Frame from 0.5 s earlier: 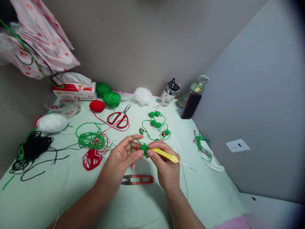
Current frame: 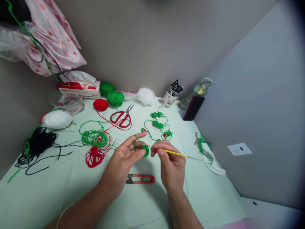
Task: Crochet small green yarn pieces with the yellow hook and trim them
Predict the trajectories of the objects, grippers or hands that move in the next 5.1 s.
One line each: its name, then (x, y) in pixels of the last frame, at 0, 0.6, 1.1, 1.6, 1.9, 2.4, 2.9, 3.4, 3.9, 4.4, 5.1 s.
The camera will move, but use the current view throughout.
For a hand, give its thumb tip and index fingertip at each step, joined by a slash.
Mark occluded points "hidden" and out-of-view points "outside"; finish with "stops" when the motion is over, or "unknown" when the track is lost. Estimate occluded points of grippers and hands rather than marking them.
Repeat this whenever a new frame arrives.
yellow crochet hook: (173, 153) (173, 158) (169, 159) (173, 152) (168, 164) (170, 159) (159, 173) (160, 176) (179, 147) (172, 160) (183, 149)
green crochet piece with stem: (145, 151) (147, 157) (145, 154) (149, 155) (145, 157) (144, 158) (143, 161) (144, 161) (142, 161) (144, 160) (140, 160)
left hand: (147, 147)/(145, 134) (150, 150)/(149, 136) (147, 148)/(145, 132) (152, 152)/(151, 137) (147, 146)/(149, 138) (149, 148)/(146, 134) (147, 148)/(143, 132) (149, 148)/(146, 134) (149, 150)/(150, 137) (149, 148)/(150, 139) (149, 150)/(152, 139)
right hand: (158, 148)/(153, 147) (153, 155)/(147, 150) (155, 152)/(150, 149) (156, 149)/(151, 147) (156, 153)/(150, 148) (153, 154)/(146, 150) (152, 155)/(146, 149) (151, 156)/(145, 149) (167, 146)/(161, 148) (157, 153)/(152, 149) (170, 147)/(165, 147)

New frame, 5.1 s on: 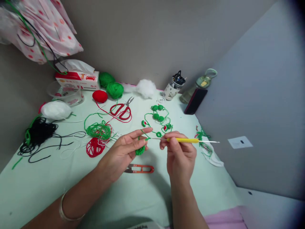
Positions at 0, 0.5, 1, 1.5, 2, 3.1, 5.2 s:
yellow crochet hook: (184, 140) (173, 150) (172, 145) (180, 148) (173, 148) (183, 141) (281, 167)
green crochet piece with stem: (140, 150) (141, 147) (139, 148) (136, 149) hidden hidden (259, 171)
loose green yarn bundle: (99, 130) (99, 130) (99, 130) (99, 130) (99, 130) (99, 130) (61, 125)
left hand: (149, 140)/(153, 130) (151, 140)/(150, 128) (150, 140)/(147, 123) (148, 138)/(151, 129) (150, 140)/(151, 128) (146, 137)/(148, 126) (59, 119)/(60, 115)
right hand: (171, 137)/(165, 137) (155, 145)/(149, 142) (159, 140)/(154, 139) (160, 142)/(155, 139) (153, 144)/(148, 140) (169, 139)/(163, 138) (268, 154)/(273, 158)

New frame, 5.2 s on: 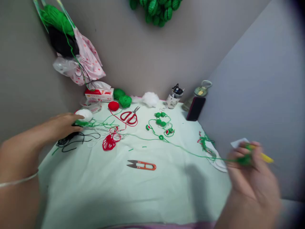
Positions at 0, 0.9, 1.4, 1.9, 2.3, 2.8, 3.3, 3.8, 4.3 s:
yellow crochet hook: (261, 155) (176, 137) (171, 132) (166, 135) (168, 135) (168, 134) (173, 132) (168, 133) (173, 132)
green crochet piece with stem: (244, 160) (152, 137) (153, 142) hidden hidden hidden (147, 139) (148, 144) (145, 141)
left hand: (90, 117)/(90, 115) (152, 131)/(155, 122) (157, 139)/(154, 126) (152, 132)/(151, 123) (151, 133)/(148, 123) (150, 132)/(150, 124) (150, 131)/(150, 125) stops
right hand: (250, 144)/(253, 147) (163, 133)/(160, 131) (163, 129)/(160, 128) (156, 132)/(152, 130) (156, 134)/(152, 131) (159, 131)/(156, 130) (161, 132)/(156, 131) stops

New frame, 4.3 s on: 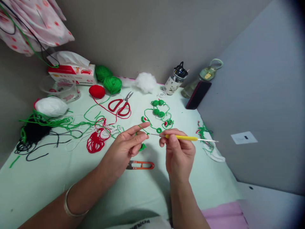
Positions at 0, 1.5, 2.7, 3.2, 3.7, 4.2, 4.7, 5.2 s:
yellow crochet hook: (183, 137) (191, 151) (176, 135) (188, 146) (195, 161) (204, 152) (203, 145) (198, 140)
green crochet piece with stem: (142, 147) (148, 149) (153, 151) (156, 150) (162, 157) (172, 153) (197, 171) (194, 162)
small round green crochet piece: (159, 130) (159, 130) (159, 130) (159, 130) (159, 130) (159, 130) (158, 136) (156, 145)
left hand: (149, 135)/(150, 124) (152, 141)/(153, 127) (157, 159)/(159, 137) (166, 143)/(163, 128) (164, 144)/(164, 133) (159, 145)/(163, 141) (160, 132)/(169, 132) (161, 142)/(161, 129)
right hand: (166, 136)/(161, 134) (169, 143)/(164, 140) (172, 130)/(169, 130) (174, 139)/(170, 138) (176, 150)/(173, 146) (198, 151)/(193, 152) (201, 146)/(199, 148) (196, 135)/(193, 135)

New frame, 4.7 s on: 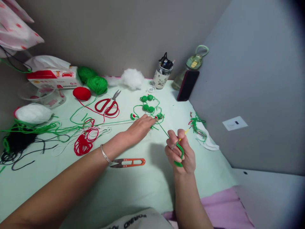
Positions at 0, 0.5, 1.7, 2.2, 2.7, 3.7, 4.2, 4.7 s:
yellow crochet hook: (184, 134) (181, 130) (152, 137) (148, 144) (141, 157) (150, 131) (158, 137) (146, 162)
green crochet piece with stem: (179, 162) (178, 153) (137, 161) (135, 159) (133, 157) (131, 154) (134, 147) hidden
small round green crochet piece: (146, 133) (144, 140) (124, 139) (124, 136) (124, 134) (139, 142) (139, 142) (131, 138)
left hand: (149, 127)/(158, 126) (146, 137)/(146, 124) (124, 136)/(123, 124) (124, 134)/(120, 129) (123, 132)/(119, 123) (91, 115)/(94, 108) (115, 128)/(130, 141) (134, 138)/(130, 120)
right hand: (182, 135)/(181, 138) (178, 125)/(177, 126) (138, 137)/(130, 136) (134, 141)/(124, 137) (132, 146)/(120, 138) (143, 131)/(138, 135) (143, 136)/(138, 136) (138, 144)/(129, 137)

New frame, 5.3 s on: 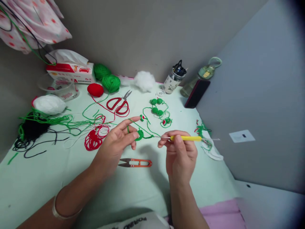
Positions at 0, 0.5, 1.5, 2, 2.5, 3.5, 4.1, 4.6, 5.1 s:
yellow crochet hook: (186, 138) (178, 140) (161, 173) (179, 144) (165, 157) (175, 146) (175, 139) (170, 146) (179, 149)
green crochet piece with stem: hidden (152, 148) hidden hidden (138, 154) (138, 154) (135, 157) (142, 157) (147, 150)
small round green crochet piece: (140, 135) (148, 142) (144, 137) (141, 141) (145, 148) (143, 141) (140, 146) (142, 146) (141, 144)
left hand: (142, 132)/(141, 118) (147, 140)/(147, 125) (145, 138)/(142, 121) (143, 136)/(141, 119) (149, 140)/(145, 121) (148, 141)/(146, 120) (148, 150)/(148, 123) (149, 149)/(150, 127) (145, 139)/(148, 127)
right hand: (174, 136)/(167, 136) (165, 136)/(159, 136) (150, 151)/(143, 144) (165, 140)/(160, 139) (151, 144)/(147, 139) (160, 142)/(156, 141) (164, 139)/(157, 140) (154, 142)/(149, 140) (161, 142)/(156, 138)

